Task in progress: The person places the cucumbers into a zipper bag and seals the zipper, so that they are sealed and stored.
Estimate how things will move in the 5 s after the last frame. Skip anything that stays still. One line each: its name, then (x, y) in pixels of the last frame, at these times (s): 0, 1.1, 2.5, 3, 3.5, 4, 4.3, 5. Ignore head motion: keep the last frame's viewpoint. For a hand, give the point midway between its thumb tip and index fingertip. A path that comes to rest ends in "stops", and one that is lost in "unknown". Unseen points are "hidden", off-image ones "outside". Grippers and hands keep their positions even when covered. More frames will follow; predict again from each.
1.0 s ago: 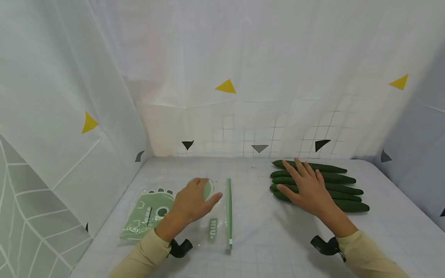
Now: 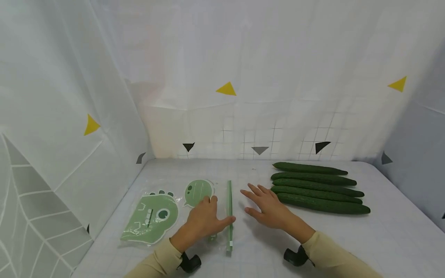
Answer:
left hand: (229, 209) (232, 209) (212, 197) (211, 197) (214, 196) (219, 198) stops
right hand: (248, 201) (233, 211) (230, 212) unknown

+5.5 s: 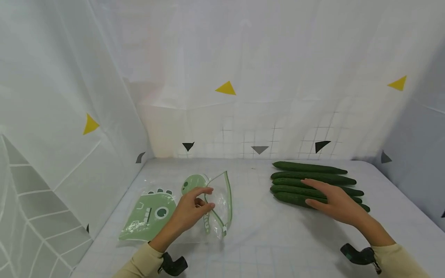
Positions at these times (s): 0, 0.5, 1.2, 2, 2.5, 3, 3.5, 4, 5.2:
long green cucumber: (321, 203) (321, 203) (321, 204) (322, 206) (322, 205) (320, 202) (316, 200) (308, 195) (273, 192)
right hand: (308, 192) (329, 196) (349, 206) (352, 211) (353, 211) (352, 210) (346, 206) (337, 201) (300, 195)

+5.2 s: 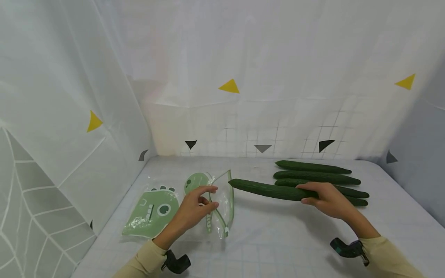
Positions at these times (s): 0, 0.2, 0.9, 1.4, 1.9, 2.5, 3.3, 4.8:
long green cucumber: (275, 192) (270, 192) (256, 194) (248, 194) (241, 193) (231, 191) (225, 194) (222, 191)
right hand: (303, 195) (296, 194) (283, 195) (275, 195) (269, 196) (259, 194) (254, 197) (249, 196)

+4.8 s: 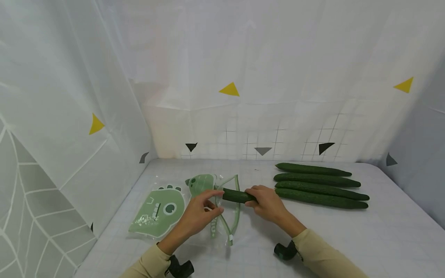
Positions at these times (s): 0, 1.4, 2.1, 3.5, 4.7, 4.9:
long green cucumber: (222, 193) (212, 191) (206, 188) (199, 188) stops
right hand: (249, 198) (235, 197) (229, 196) (231, 197) (233, 207) (237, 206)

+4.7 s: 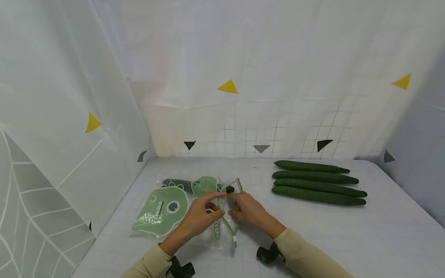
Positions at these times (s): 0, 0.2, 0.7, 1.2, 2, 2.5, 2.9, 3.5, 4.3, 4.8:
right hand: (232, 205) (235, 204) (270, 196) (297, 191) (328, 187) (346, 190) (357, 192) (359, 201) (356, 204) (354, 204)

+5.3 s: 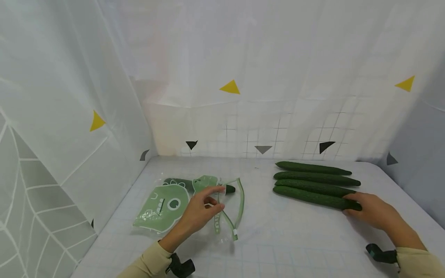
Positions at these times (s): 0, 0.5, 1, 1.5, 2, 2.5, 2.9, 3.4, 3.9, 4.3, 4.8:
long green cucumber: (318, 198) (317, 198) (315, 195) (313, 193) (311, 191) (301, 190) (292, 190) (282, 193) (272, 195) (264, 196) (257, 197)
right hand: (349, 208) (349, 206) (346, 203) (344, 202) (341, 199) (330, 197) (322, 197) (312, 199) (302, 200) (295, 202) (290, 204)

